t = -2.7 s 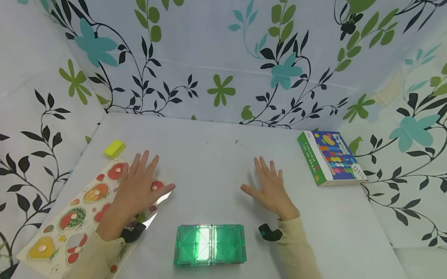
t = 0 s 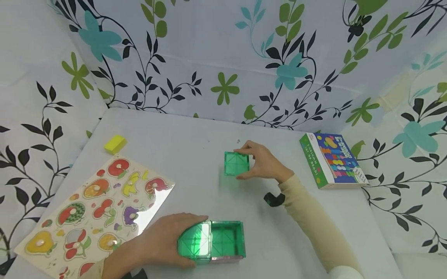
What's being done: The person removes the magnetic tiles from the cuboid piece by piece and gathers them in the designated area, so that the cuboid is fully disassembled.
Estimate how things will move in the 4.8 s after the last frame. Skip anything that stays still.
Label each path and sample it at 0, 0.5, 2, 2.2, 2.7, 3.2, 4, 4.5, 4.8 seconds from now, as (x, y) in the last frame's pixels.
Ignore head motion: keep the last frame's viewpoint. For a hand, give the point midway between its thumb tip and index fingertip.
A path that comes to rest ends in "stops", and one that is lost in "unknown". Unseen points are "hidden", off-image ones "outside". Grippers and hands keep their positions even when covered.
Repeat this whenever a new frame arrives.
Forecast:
green square magnetic tile: (237, 164) (230, 141) (228, 137) stops
green square magnetic tile: (242, 239) (242, 239) (242, 239) (242, 239) (244, 240) (244, 242) (251, 239) (269, 175) (264, 149)
right hand: (232, 164) (225, 143) (244, 211) (241, 238) (238, 238) (238, 242) (245, 236) (261, 174) (256, 149)

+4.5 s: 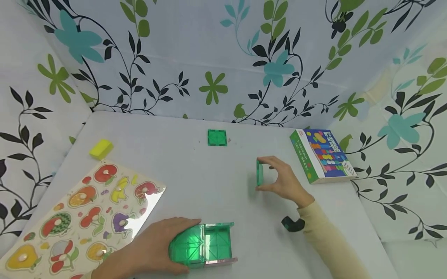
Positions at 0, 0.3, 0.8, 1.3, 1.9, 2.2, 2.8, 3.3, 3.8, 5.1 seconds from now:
green square magnetic tile: (259, 174) (254, 147) (245, 141) stops
pink square magnetic tile: (221, 262) (221, 262) (221, 262) (221, 262) (221, 262) (221, 262) (221, 262) (217, 261) (216, 262) (275, 159)
right hand: (252, 173) (246, 148) (235, 142) (235, 142) (240, 145) (244, 177) (226, 258) (212, 261) (215, 260) (271, 152)

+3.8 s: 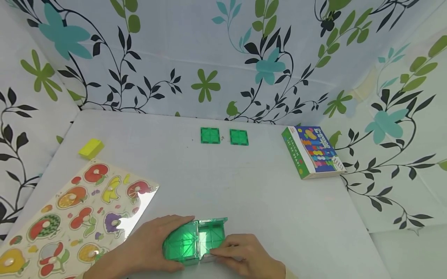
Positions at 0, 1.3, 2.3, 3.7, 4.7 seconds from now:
pink square magnetic tile: (212, 258) (268, 155) (263, 147) (263, 140) (264, 141)
right hand: (210, 257) (264, 149) (257, 145) (258, 145) (206, 225)

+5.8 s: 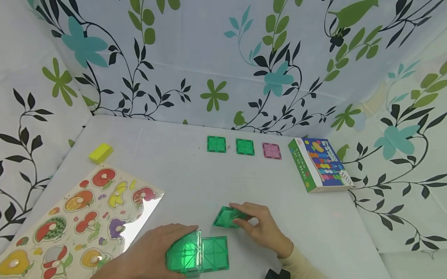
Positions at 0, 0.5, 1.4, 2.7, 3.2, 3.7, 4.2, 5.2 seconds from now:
green square magnetic tile: (226, 217) (228, 188) (219, 172) stops
green square magnetic tile: (215, 253) (215, 253) (215, 253) (215, 253) (215, 253) (216, 254) (216, 254) (236, 226)
right hand: (227, 213) (227, 183) (216, 166) (209, 171) (219, 191) (213, 250) (208, 253) (230, 226)

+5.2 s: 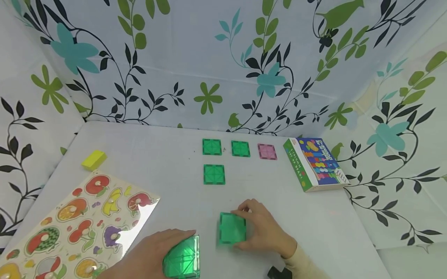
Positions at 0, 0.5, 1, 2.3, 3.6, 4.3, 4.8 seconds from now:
green square magnetic tile: (233, 229) (248, 179) (245, 175) stops
green square magnetic tile: (180, 257) (180, 257) (180, 257) (180, 257) (181, 258) (181, 258) (190, 254)
left hand: (190, 256) (190, 256) (189, 255) (189, 254) (174, 260) stops
right hand: (227, 229) (243, 180) (240, 176) (237, 184) (175, 260) (173, 261) (183, 255)

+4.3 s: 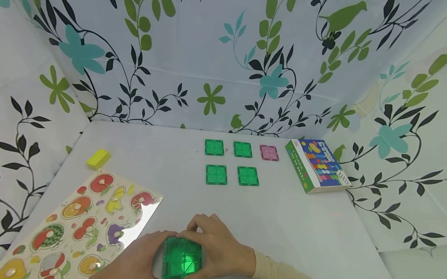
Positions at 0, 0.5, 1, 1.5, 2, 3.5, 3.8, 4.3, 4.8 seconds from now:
green square magnetic tile: (184, 257) (193, 252) (252, 200) (276, 178) stops
left hand: (177, 259) (177, 259) (177, 259) (176, 258) (176, 257) (176, 255) (175, 252) (175, 247) (175, 248)
right hand: (176, 260) (186, 254) (245, 201) (270, 179) (272, 178) (239, 199) (209, 235) (186, 275) outside

